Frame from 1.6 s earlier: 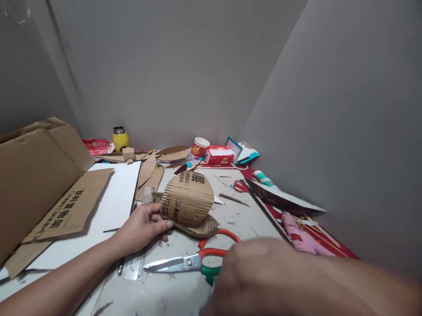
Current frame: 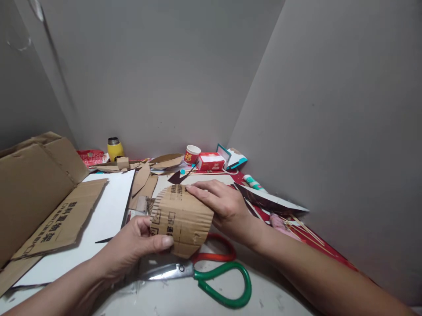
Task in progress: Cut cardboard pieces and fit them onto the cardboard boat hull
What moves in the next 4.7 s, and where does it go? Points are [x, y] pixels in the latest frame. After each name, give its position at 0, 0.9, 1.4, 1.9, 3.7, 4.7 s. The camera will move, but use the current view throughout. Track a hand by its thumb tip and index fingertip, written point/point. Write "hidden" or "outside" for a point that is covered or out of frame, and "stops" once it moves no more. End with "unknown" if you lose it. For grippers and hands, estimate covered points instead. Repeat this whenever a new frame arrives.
curved printed cardboard piece: [181, 220] [191, 229] [182, 217] stops
cardboard boat hull: [149, 208] [163, 210] [166, 222] [169, 232] [181, 230] [176, 232]
left hand: [174, 240]/[181, 230] [174, 254]/[180, 251] [173, 235]/[174, 215] [168, 219]/[169, 211] [169, 220]/[165, 210] [174, 232]/[169, 233]
right hand: [199, 200]/[186, 189] [218, 221]/[197, 211] [200, 206]/[190, 202] [199, 211]/[188, 209] [196, 212]/[182, 211] [198, 214]/[186, 217]

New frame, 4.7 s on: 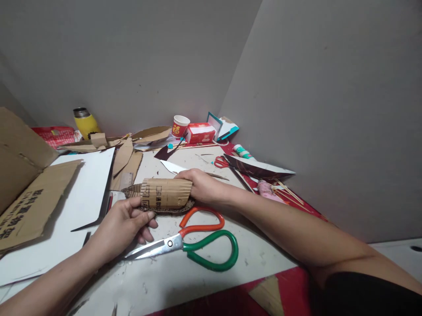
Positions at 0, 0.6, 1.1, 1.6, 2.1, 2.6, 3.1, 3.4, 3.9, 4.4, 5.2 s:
curved printed cardboard piece: [166, 194] [166, 197] [174, 203] [176, 215] [165, 197] [164, 196] [164, 196] [165, 198] [165, 196] stops
cardboard boat hull: [162, 211] [160, 215] [128, 204] [121, 214] [161, 213] stops
left hand: [160, 211]/[155, 212] [161, 217]/[156, 216] [138, 229]/[155, 223] [141, 236]/[155, 215] [157, 215]/[156, 214] [157, 214]/[154, 215] [158, 215]/[153, 217] [157, 216]/[156, 216] [158, 217]/[156, 214] [157, 214]/[157, 207] [157, 213]/[156, 207]
right hand: [186, 190]/[173, 193] [183, 193]/[174, 196] [191, 191]/[166, 182] [198, 200]/[173, 186] [178, 192]/[175, 190] [181, 190]/[174, 195] [185, 189]/[170, 181] [188, 191]/[178, 194] [187, 192]/[173, 195] [188, 193]/[180, 196] [178, 197]/[173, 198]

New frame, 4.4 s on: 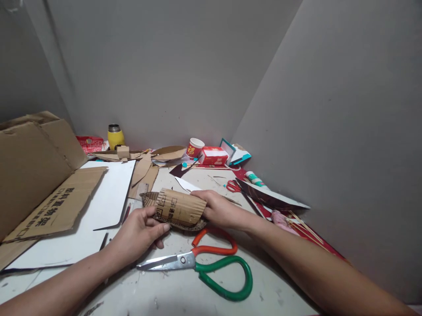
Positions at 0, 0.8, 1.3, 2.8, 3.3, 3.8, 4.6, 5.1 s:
curved printed cardboard piece: [180, 208] [178, 207] [176, 210] [175, 208] [175, 208] [176, 208] [175, 208] [172, 203]
left hand: [173, 225]/[172, 219] [175, 224]/[172, 219] [171, 219]/[166, 216] [168, 214]/[163, 221] [169, 214]/[162, 223] [170, 215]/[163, 225] [170, 216]/[161, 225] [164, 209]/[160, 219]
right hand: [203, 210]/[195, 212] [193, 212]/[188, 213] [196, 209]/[188, 209] [199, 213]/[190, 212] [202, 203]/[196, 202] [204, 214]/[204, 215] [209, 212]/[200, 205] [207, 233]/[198, 220]

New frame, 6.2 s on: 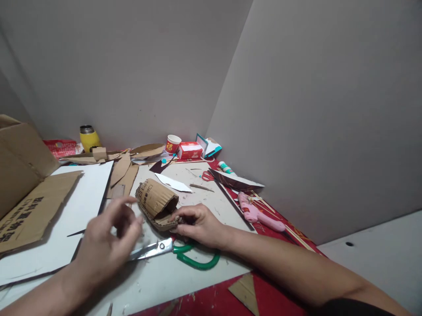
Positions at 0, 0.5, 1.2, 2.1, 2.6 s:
cardboard boat hull: [160, 219] [154, 212] [153, 212] [130, 204] [128, 197]
left hand: [143, 218]/[140, 201] [156, 236]/[161, 239] [156, 237]/[158, 247] [130, 196]/[145, 197] [133, 202]/[151, 202]
right hand: [173, 231]/[167, 226] [172, 232]/[165, 229] [169, 236]/[165, 236] [169, 256]/[157, 238] [120, 230]/[126, 235]

